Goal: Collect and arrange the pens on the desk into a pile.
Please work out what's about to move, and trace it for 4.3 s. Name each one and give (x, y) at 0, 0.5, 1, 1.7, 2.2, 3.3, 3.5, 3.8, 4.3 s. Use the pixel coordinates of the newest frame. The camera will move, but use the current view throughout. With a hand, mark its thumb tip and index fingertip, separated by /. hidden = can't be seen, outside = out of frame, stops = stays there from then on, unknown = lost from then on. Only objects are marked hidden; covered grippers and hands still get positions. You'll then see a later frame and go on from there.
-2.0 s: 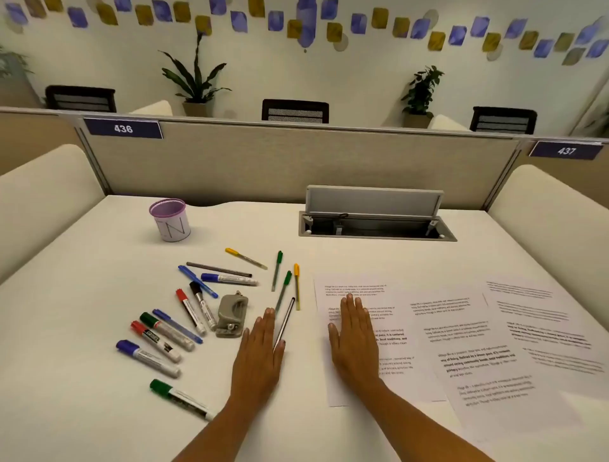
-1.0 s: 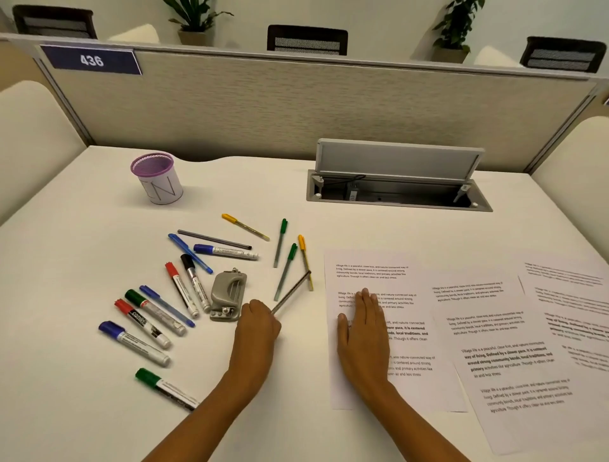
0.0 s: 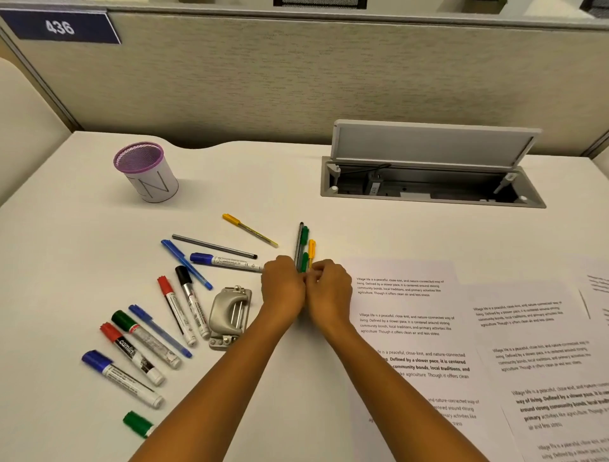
bunch of pens and markers: (304, 253) (296, 257) (311, 253) (322, 292) (303, 311) (132, 340) (129, 338) (114, 333) (84, 321)
striped pen with black tip: (299, 244) (289, 253) (309, 242) hidden hidden hidden hidden hidden hidden
green-capped marker: (142, 427) (142, 427) (142, 427) (142, 427) (142, 427) (80, 402) (85, 397) (117, 370) hidden
red-capped marker: (132, 353) (132, 353) (132, 353) (132, 353) (132, 353) (114, 329) (115, 329) (104, 326) (84, 323)
left hand: (299, 270)/(291, 276) (281, 284)/(280, 277) (280, 283)/(277, 271) (250, 329)/(245, 312) (171, 395)/(158, 389) (67, 364)/(61, 369) (76, 356)/(69, 360) (89, 345)/(106, 338) (44, 326)/(97, 304)
right hand: (314, 267)/(316, 267) (303, 267)/(318, 261) (311, 265)/(311, 261) (306, 292)/(312, 295) (283, 302)/(292, 301) (119, 362)/(152, 330) (125, 358)/(149, 338) (100, 346)/(128, 341) (81, 337)/(107, 307)

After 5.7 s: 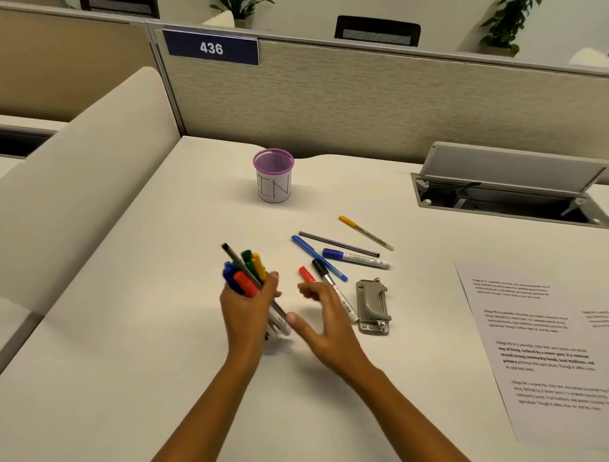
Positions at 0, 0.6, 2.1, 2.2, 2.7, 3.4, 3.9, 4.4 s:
bunch of pens and markers: (251, 284) (259, 306) (258, 295) (257, 294) (256, 294) (256, 295) (279, 303) (283, 302)
red-capped marker: (250, 290) (254, 303) (256, 296) (256, 295) (254, 294) (253, 293) (263, 289) hidden
left hand: (272, 276)/(260, 271) (274, 291)/(266, 297) (276, 280)/(261, 280) (275, 279)/(261, 283) (272, 280)/(260, 284) (273, 280)/(262, 285) (273, 278)/(281, 285) (284, 275)/(288, 272)
right hand: (287, 310)/(299, 283) (317, 281)/(323, 269) (309, 256)/(316, 252) (305, 248)/(315, 240) (344, 263)/(355, 223) (332, 248)/(348, 238) (281, 294)/(282, 295) (266, 305)/(276, 278)

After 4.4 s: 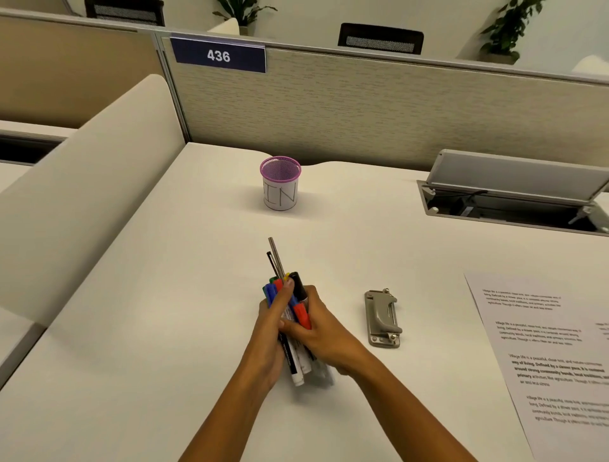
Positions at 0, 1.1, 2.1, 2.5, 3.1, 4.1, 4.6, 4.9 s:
bunch of pens and markers: (292, 314) (310, 290) (321, 305) (353, 310) (373, 346) (337, 368) (330, 332) (327, 330)
red-capped marker: hidden hidden hidden outside outside (308, 365) (320, 316) (322, 313)
left hand: (294, 287)/(297, 283) (339, 306)/(312, 261) (340, 328)/(307, 275) (316, 390)/(317, 391) outside (306, 340)/(317, 330) (369, 368)/(333, 300) (363, 356)/(331, 306)
right hand: (275, 318)/(284, 290) (290, 297)/(314, 269) (301, 319)/(310, 298) (330, 324)/(341, 310) (346, 358)/(361, 341) (304, 390)/(323, 351) (308, 338)/(320, 318) (316, 341)/(318, 323)

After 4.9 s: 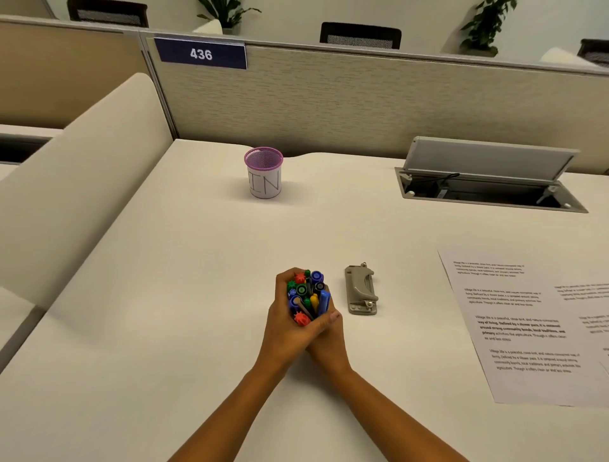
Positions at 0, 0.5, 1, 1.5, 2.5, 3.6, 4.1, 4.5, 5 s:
bunch of pens and markers: (307, 296) (305, 292) (283, 282) (205, 270) (204, 286) (194, 288) (193, 288) (193, 287) (188, 297)
red-capped marker: (300, 278) (294, 274) (277, 253) (246, 257) (195, 264) (169, 266) (176, 264) (177, 265) (168, 282)
grey metal hole punch: (361, 290) (361, 290) (361, 290) (361, 290) (361, 290) (361, 290) (361, 290) (361, 290) (358, 277)
left hand: (338, 315)/(308, 272) (336, 306)/(301, 265) (305, 290)/(285, 265) (220, 283)/(191, 267) (233, 283)/(181, 271) (232, 286)/(176, 263) (230, 289)/(172, 268) (226, 285)/(170, 268) (293, 289)/(265, 256)
right hand: (299, 308)/(300, 294) (299, 305)/(293, 292) (267, 328)/(280, 289) (286, 302)/(290, 286) (287, 302)/(287, 291) (290, 300)/(289, 290) (289, 300)/(289, 291) (292, 299)/(291, 290) (349, 274)/(355, 258)

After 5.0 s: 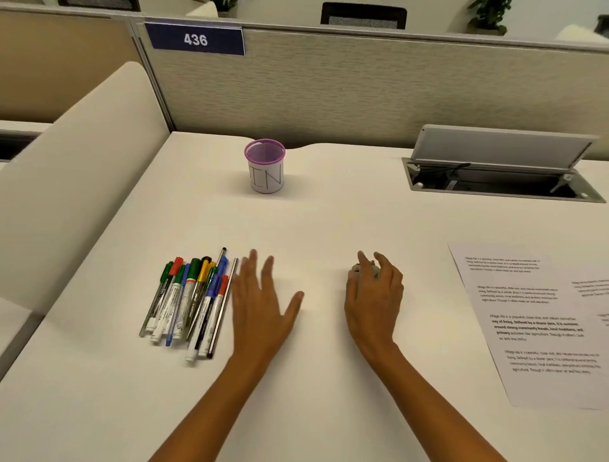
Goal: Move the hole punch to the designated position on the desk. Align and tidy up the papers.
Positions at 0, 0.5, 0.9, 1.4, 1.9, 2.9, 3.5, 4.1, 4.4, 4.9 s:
grey metal hole punch: (366, 276) (360, 296) (370, 290) (429, 261) (478, 208) (473, 196) stops
printed paper sheets: (593, 319) (593, 319) (593, 319) (593, 319) (593, 319) (593, 319) (593, 319) outside (606, 332) (533, 320)
left hand: (299, 290)/(269, 256) (321, 300)/(297, 267) (319, 299)/(298, 268) (369, 287)/(353, 255) (413, 281)/(399, 253) (416, 277)/(406, 258) (492, 327)/(484, 300) (512, 348)/(495, 312) (509, 351)/(495, 319) (514, 348)/(497, 312)
right hand: (357, 273)/(363, 256) (382, 303)/(363, 285) (348, 304)/(391, 270) (406, 264)/(462, 246) (459, 200)/(507, 200) (471, 192)/(511, 180) outside outside (584, 335)/(602, 319) outside

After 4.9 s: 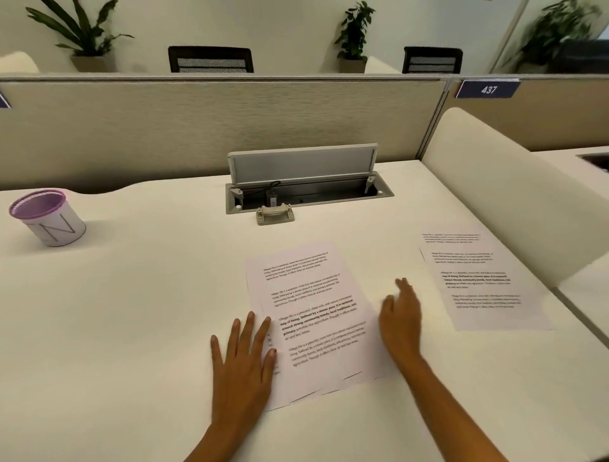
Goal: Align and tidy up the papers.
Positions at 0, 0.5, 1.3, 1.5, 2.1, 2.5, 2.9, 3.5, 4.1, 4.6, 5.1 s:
printed paper sheets: (315, 314) (315, 314) (298, 319) (308, 314) (317, 313) (316, 295) (303, 238) (306, 259) (309, 271) (303, 261) (300, 261)
printed paper sheets: (476, 276) (435, 277) (355, 305) (352, 297) hidden hidden hidden hidden hidden hidden hidden
left hand: (269, 351)/(263, 319) (269, 348)/(249, 319) (261, 332)/(242, 313) (278, 320)/(259, 303) (290, 328)/(266, 300) (276, 307)/(252, 292) (256, 251)/(250, 250) (253, 266)/(247, 265) (264, 286)/(253, 285) (247, 266)/(166, 249) (229, 265)/(231, 258)
right hand: (400, 298)/(408, 281) (451, 299)/(450, 284) (388, 307)/(413, 290) (364, 307)/(381, 285) (344, 309)/(367, 294) (368, 277)/(361, 264) (364, 252)/(364, 248) (369, 263)/(368, 258) (372, 279)/(365, 273) (385, 252)/(371, 251) (367, 246)/(363, 235)

